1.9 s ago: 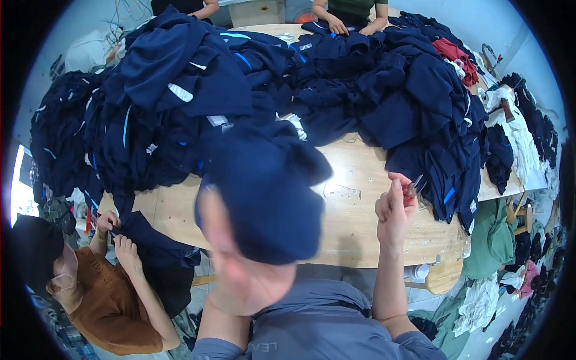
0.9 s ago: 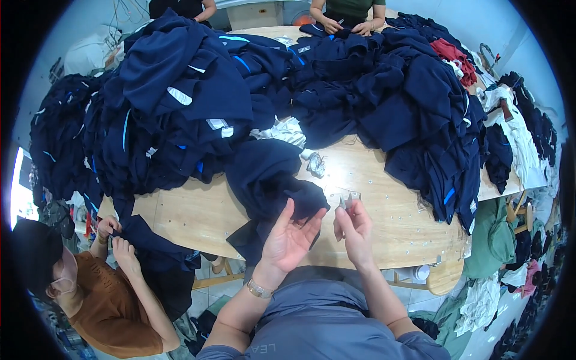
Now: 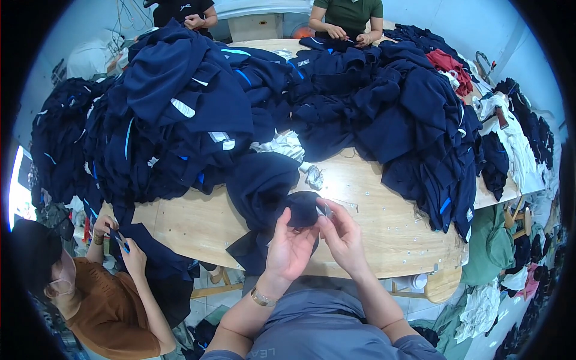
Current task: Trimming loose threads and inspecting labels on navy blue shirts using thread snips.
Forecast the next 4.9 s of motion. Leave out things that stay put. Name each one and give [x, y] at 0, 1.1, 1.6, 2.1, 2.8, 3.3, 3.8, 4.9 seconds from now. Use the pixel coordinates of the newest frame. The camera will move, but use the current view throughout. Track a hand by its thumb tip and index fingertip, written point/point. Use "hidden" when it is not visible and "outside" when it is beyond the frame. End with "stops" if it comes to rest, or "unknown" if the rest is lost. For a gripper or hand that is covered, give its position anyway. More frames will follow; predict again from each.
red thread snips: [326, 212] [331, 210] [339, 231] [351, 234] [329, 228] [322, 222] [324, 225] [348, 213]
left hand: [283, 209]/[307, 203] [285, 214]/[307, 205] [294, 212]/[310, 209] [295, 208]/[307, 206] [295, 210]/[306, 209] [294, 210]/[304, 214] [295, 209]/[306, 213] [286, 218]/[308, 209]
right hand: [320, 219]/[320, 201] [326, 217]/[324, 201] [317, 226]/[324, 210] [332, 221]/[339, 216] [316, 234]/[332, 228] [313, 229]/[331, 227] [314, 232]/[332, 230] [331, 216]/[335, 214]

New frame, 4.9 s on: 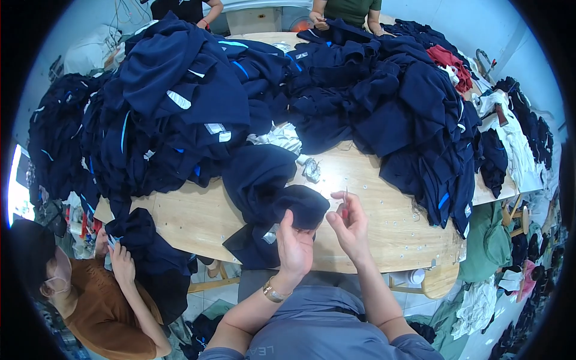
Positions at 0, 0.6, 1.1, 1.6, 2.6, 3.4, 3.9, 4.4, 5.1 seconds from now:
navy blue garment with blue trim: [265, 195] [298, 200] [303, 204] [285, 196] [251, 215] [281, 222] [280, 217] [281, 220] [290, 220]
red thread snips: [346, 207] [401, 213] [370, 201] [398, 213] [331, 197] [418, 183] [369, 196] [354, 197] [328, 199]
left hand: [283, 211]/[305, 202] [292, 221]/[278, 195] [292, 177]/[287, 175] [241, 210]/[237, 201] [281, 252]/[281, 253] [218, 219]/[202, 199] [229, 203]/[224, 205] [229, 205]/[215, 206] [259, 219]/[261, 189]
right hand: [329, 209]/[333, 208] [386, 221]/[388, 215] [362, 200]/[364, 194] [388, 210]/[387, 209] [313, 202]/[313, 206] [411, 188]/[403, 184] [352, 197]/[353, 189] [305, 209]/[315, 200] [311, 208]/[312, 204]

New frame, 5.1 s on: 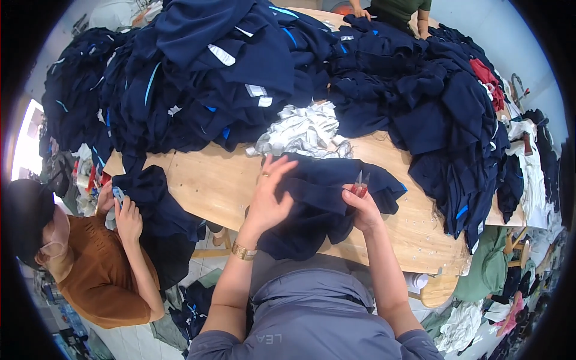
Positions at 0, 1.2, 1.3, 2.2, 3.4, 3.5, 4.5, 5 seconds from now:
navy blue garment with blue trim: [320, 200] [342, 201] [342, 202] [323, 206] [327, 198] [327, 198] [316, 207] [317, 203]
red thread snips: [360, 185] [323, 208] [325, 208] [342, 193] [314, 209] [315, 209] [347, 187] [384, 212]
left hand: [286, 193]/[295, 163] [318, 215]/[310, 198] [319, 216]/[309, 198] [300, 207]/[300, 204] [298, 203]/[294, 202] [298, 203]/[294, 202] [238, 187]/[237, 205] [272, 200]/[282, 189]
right hand: [342, 192]/[343, 188] [317, 198]/[314, 189] [315, 199]/[313, 190] [322, 197]/[322, 199] [312, 218]/[324, 212] [312, 218]/[324, 212] [329, 198]/[346, 194] [361, 208]/[377, 210]

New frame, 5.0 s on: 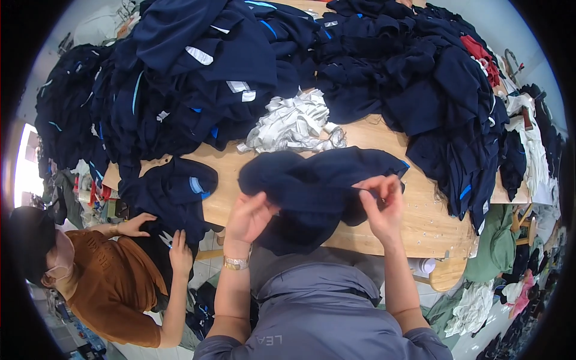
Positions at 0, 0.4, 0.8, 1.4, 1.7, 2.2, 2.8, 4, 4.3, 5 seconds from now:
navy blue garment with blue trim: [311, 193] [305, 190] [305, 194] [311, 197] [307, 205] [321, 205] [309, 206] [324, 203] [321, 209] [327, 196]
red thread snips: [382, 198] [337, 218] [325, 174] [392, 157] [415, 156] [408, 177] [385, 187] [395, 187] [415, 186] [413, 186]
left hand: [265, 194]/[274, 182] [244, 189]/[242, 187] [276, 199]/[261, 198] [278, 209]/[276, 195] [226, 187]/[246, 184] [282, 186]/[270, 176] [357, 194]/[360, 185] [301, 188]/[291, 178] [286, 195]/[290, 187] [283, 226]/[271, 240]
right hand: [357, 195]/[374, 196] [325, 221]/[334, 215] [316, 186]/[327, 174] [362, 175]/[379, 169] [395, 165]/[404, 162] [391, 174]/[397, 176] [363, 194]/[378, 188] [373, 193]/[384, 195] [387, 190]/[402, 193] [400, 186]/[411, 188]

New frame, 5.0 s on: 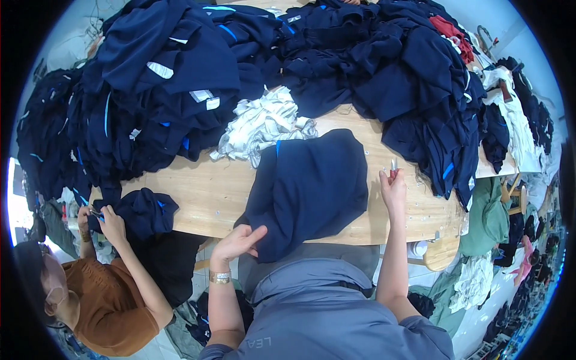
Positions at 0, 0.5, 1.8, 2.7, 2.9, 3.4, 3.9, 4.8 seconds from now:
navy blue garment with blue trim: [306, 193] [300, 192] [296, 174] [296, 158] [297, 156] [296, 154] [298, 154] [301, 158]
red thread snips: [393, 172] [389, 166] [386, 171] [348, 210] [369, 198] [327, 186] [326, 192] [322, 202]
left hand: [265, 228]/[256, 244] [253, 222]/[260, 203] [283, 219]/[285, 223] [268, 179]/[291, 175] [282, 184]/[291, 176] [281, 177]/[289, 176] [291, 183]/[296, 175] [267, 177]/[317, 174]
right hand: [380, 174]/[391, 175] [333, 157]/[333, 136] [376, 179]/[381, 175] [315, 214]/[313, 212] [330, 207]/[328, 202] [319, 195]/[329, 195] [308, 188]/[312, 193] [313, 199]/[318, 181]

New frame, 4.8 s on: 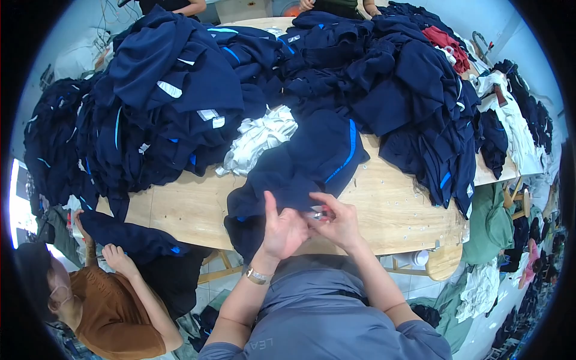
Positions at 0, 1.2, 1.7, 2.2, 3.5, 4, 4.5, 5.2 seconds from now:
navy blue garment with blue trim: [299, 173] [298, 189] [300, 187] [300, 183] [299, 174] [297, 172] [301, 172] [306, 187]
red thread snips: [320, 214] [361, 191] [365, 193] [360, 198] [300, 213] [308, 206] [299, 205] [331, 166]
left hand: [267, 191]/[315, 187] [345, 269]/[342, 263] [273, 214]/[271, 221] [255, 199]/[265, 202] [265, 205]/[281, 205] [264, 206]/[281, 203] [260, 212]/[275, 206] [269, 198]/[283, 204]
right hand: [311, 212]/[316, 195] [341, 194]/[345, 194] [347, 198]/[345, 197] [344, 206]/[346, 207] [295, 223]/[312, 214] [299, 216]/[315, 208] [293, 215]/[304, 199] [318, 185]/[328, 184]

